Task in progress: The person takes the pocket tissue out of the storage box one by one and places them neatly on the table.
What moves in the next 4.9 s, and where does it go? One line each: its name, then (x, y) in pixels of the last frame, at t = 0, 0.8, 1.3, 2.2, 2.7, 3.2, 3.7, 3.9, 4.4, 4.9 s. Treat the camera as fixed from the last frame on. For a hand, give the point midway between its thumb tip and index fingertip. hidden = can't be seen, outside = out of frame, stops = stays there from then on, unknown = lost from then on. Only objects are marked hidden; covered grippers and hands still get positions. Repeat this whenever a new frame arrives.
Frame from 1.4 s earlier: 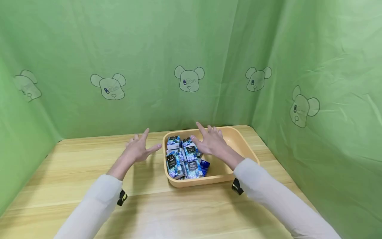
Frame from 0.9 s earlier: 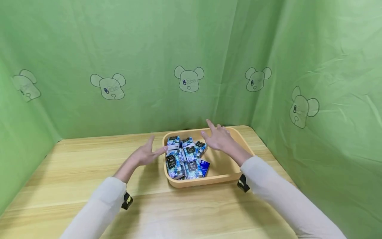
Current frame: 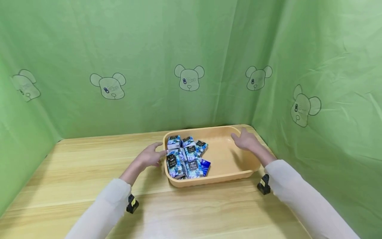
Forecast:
right hand: (247, 130) (254, 142) unknown

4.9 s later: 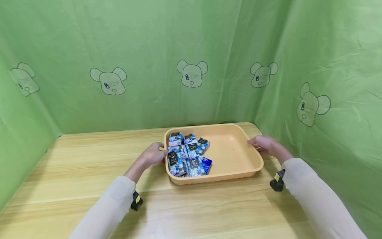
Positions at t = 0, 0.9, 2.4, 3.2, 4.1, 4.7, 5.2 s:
blue floral pocket tissue pack: (176, 162) (176, 162) (180, 161) (179, 161) (175, 149) (157, 141) (147, 149)
left hand: (176, 148) (176, 148) (193, 159) (190, 163) (186, 147) (168, 143) (157, 151)

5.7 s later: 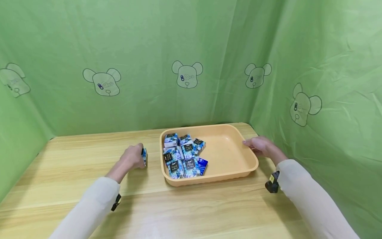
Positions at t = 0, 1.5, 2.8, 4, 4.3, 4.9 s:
left hand: (152, 159) (156, 155) (152, 153) (153, 147) (160, 141) (175, 140)

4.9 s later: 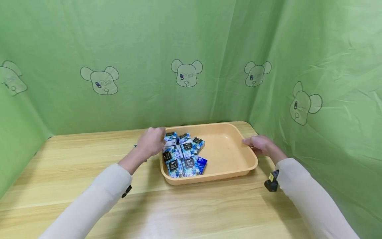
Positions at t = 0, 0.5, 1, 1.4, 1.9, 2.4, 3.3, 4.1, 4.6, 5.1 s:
blue floral pocket tissue pack: (171, 153) (171, 153) hidden hidden hidden hidden (186, 152) (186, 149) (186, 152) (185, 157)
left hand: (174, 139) (187, 144) (191, 149) (190, 150) (190, 151) (192, 149) (199, 149) (196, 144) (195, 147) (194, 153)

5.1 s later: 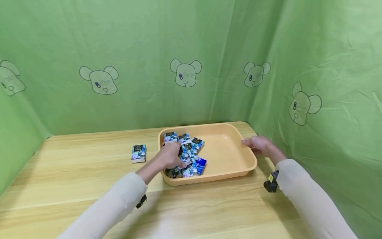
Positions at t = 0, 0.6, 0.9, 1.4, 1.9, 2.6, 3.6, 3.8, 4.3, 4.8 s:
blue floral pocket tissue pack: (184, 157) (185, 156) (184, 155) (177, 142) (156, 133) (126, 135) (124, 154) stops
left hand: (193, 153) (194, 153) (193, 153) (187, 142) (167, 134) (136, 135) (132, 153) stops

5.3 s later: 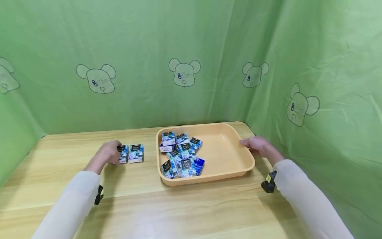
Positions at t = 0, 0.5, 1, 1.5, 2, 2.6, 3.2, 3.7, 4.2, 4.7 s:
left hand: (128, 153) (129, 154) (130, 154) (131, 154) (129, 152) (142, 138) (172, 145) (186, 152) (187, 160) (187, 164)

